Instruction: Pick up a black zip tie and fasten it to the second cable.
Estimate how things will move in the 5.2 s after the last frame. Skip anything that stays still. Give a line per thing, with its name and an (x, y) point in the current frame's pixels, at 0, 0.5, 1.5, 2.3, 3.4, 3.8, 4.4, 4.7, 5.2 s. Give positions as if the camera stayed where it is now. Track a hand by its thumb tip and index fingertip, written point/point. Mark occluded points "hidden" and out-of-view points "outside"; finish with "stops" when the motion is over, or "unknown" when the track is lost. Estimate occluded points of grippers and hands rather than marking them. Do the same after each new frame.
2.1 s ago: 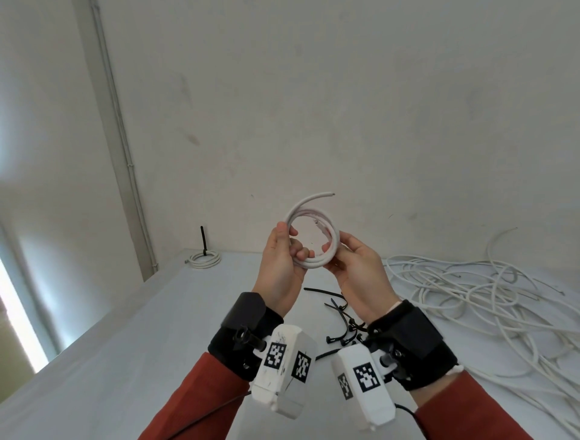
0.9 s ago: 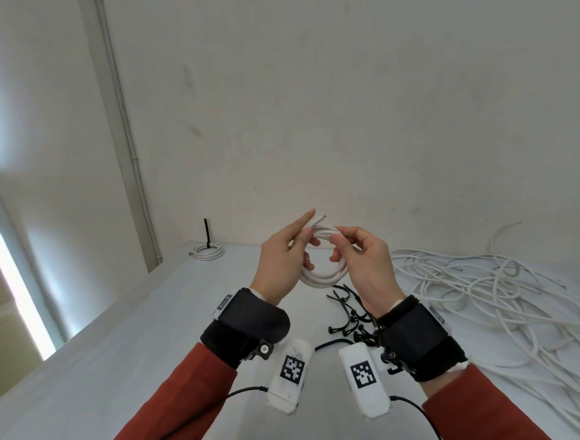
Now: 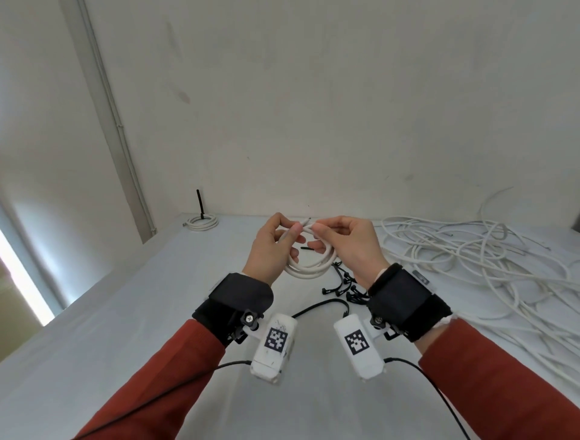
short white cable: (310, 252) (271, 266) (293, 247) (314, 271) (313, 275) (315, 275) (313, 282) (310, 280) (309, 279)
black zip tie: hidden (317, 306) (299, 232) (309, 225) (312, 231) (314, 230) (316, 238) (319, 241) (324, 240)
left hand: (299, 223)/(295, 233) (258, 240)/(258, 246) (282, 217)/(287, 218) (310, 239)/(304, 246) (308, 248)/(300, 252) (313, 247)/(303, 252) (315, 253)/(304, 259) stops
right hand: (314, 224)/(315, 225) (351, 300)/(334, 300) (306, 240)/(310, 236) (308, 227)/(310, 230) (323, 230)/(321, 228) (326, 231)/(323, 228) (317, 226)/(328, 238) (322, 230)/(323, 239) (330, 232)/(330, 211)

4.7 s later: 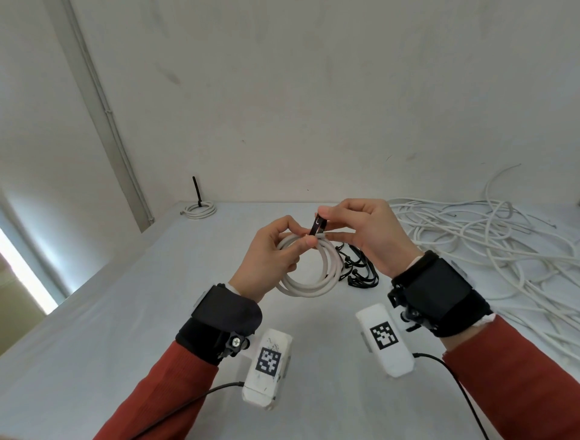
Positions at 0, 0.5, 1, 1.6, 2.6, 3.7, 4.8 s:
short white cable: (309, 265) (308, 264) (302, 250) (293, 234) (297, 232) (295, 234) (266, 209)
black zip tie: (318, 224) (323, 223) (318, 219) (309, 213) (316, 215) (316, 220) (276, 185)
left hand: (313, 237)/(303, 242) (315, 236)/(306, 243) (311, 233)/(303, 233) (297, 216)/(292, 218) (298, 213)/(308, 206) (302, 220)/(312, 217) (256, 192)/(251, 190)
right hand: (321, 213)/(323, 223) (329, 215)/(329, 193) (322, 208)/(329, 205) (318, 219)/(310, 223) (319, 219)/(303, 224) (322, 222)/(304, 231) (304, 188)/(296, 202)

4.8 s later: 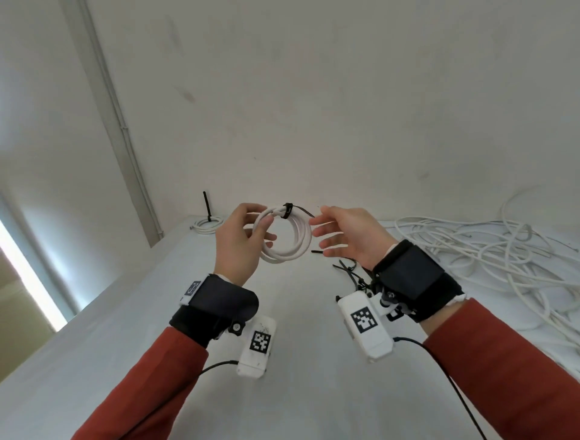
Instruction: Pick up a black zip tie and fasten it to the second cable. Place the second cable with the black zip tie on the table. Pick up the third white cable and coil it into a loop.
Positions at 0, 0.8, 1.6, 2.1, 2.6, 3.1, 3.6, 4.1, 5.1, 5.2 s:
short white cable: (283, 234) (242, 226) (242, 216) (239, 223) stops
black zip tie: (293, 209) (240, 209) (238, 201) (240, 207) stops
long white cable: hidden hidden hidden (428, 267) (466, 293) (476, 227) (456, 190) (440, 179) (417, 135) (414, 144)
left hand: (270, 213)/(265, 211) (233, 231)/(230, 225) (248, 220)/(245, 216) (389, 248)/(393, 245) (452, 301)/(464, 285) (460, 182)/(465, 182) (433, 81)/(438, 80) (363, 59)/(365, 55) (427, 139)/(433, 157) (405, 130)/(410, 151)
right hand: (319, 210)/(310, 223) (256, 217)/(255, 221) (269, 223)/(267, 218) (418, 259)/(428, 250) (468, 306)/(470, 304) (498, 185)/(494, 199) (451, 238)/(453, 213) (451, 205)/(454, 228) (470, 84)/(467, 108) (490, 106)/(478, 124)

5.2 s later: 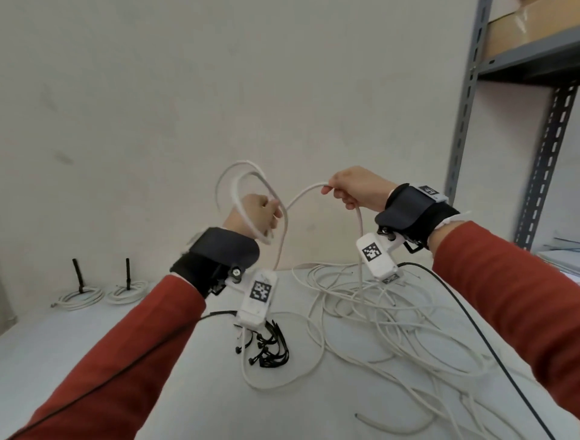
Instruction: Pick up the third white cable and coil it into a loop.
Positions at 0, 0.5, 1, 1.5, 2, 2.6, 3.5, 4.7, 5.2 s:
long white cable: (283, 210) (257, 231) (236, 277) (203, 305) (201, 282) (211, 263) (223, 287) (237, 228) (268, 212)
left hand: (274, 199)/(278, 217) (195, 210)/(188, 218) (117, 339)/(128, 349) (138, 325)/(112, 272) (161, 215)/(159, 233) (127, 206)/(131, 217) (195, 307)/(196, 302) (206, 220)/(224, 231) (234, 247)/(238, 253)
right hand: (331, 182)/(324, 195) (368, 176)/(358, 186) (310, 164)/(298, 163) (201, 236)/(191, 241) (228, 225)/(233, 235) (302, 248)/(311, 271) (231, 201)/(227, 208) (285, 192)/(282, 223) (324, 151)/(312, 150)

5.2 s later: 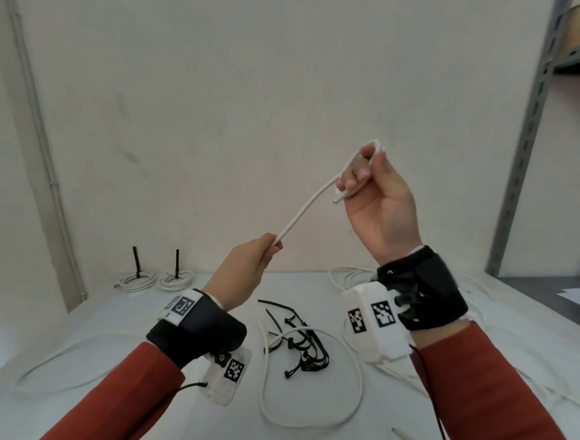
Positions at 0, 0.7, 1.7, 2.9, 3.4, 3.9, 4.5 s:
long white cable: (313, 213) (294, 221) (283, 230) (324, 195) (284, 221) (289, 255) (267, 261)
left hand: (277, 245)/(280, 252) (278, 228)/(269, 225) (267, 177)/(261, 218) (274, 251)/(275, 256) (270, 247)/(263, 260) (244, 267)/(250, 269) (197, 227)/(201, 233)
right hand: (375, 153)/(362, 153) (286, 207)/(305, 238) (302, 190)/(286, 224) (337, 138)/(330, 148) (266, 230)/(289, 241) (291, 228)/(334, 250) (301, 256)/(341, 262)

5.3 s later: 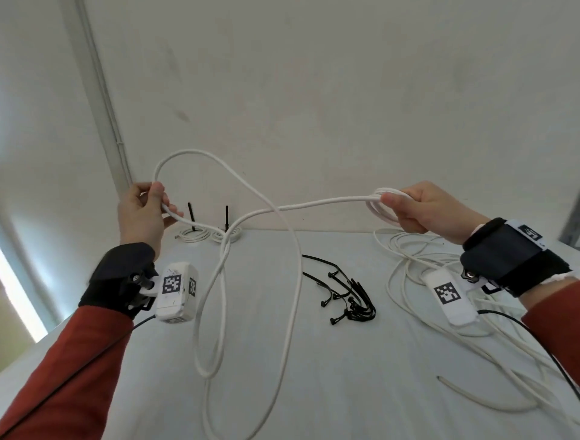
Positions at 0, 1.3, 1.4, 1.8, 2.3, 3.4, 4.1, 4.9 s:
long white cable: (276, 213) (286, 171) (281, 165) (300, 188) (368, 125) (281, 236) (272, 237) (294, 222)
left hand: (158, 185)/(162, 191) (236, 160)/(249, 176) (271, 182)/(283, 200) (265, 157)/(262, 178) (247, 195)/(241, 219) (253, 221)/(266, 207) (268, 205)/(263, 233) (254, 211)/(267, 245)
right hand: (382, 193)/(413, 215) (310, 136)/(345, 168) (299, 128)/(331, 169) (302, 148)/(320, 201) (404, 88)/(405, 116) (285, 179)/(302, 243) (292, 187)/(281, 238) (320, 173)/(313, 204)

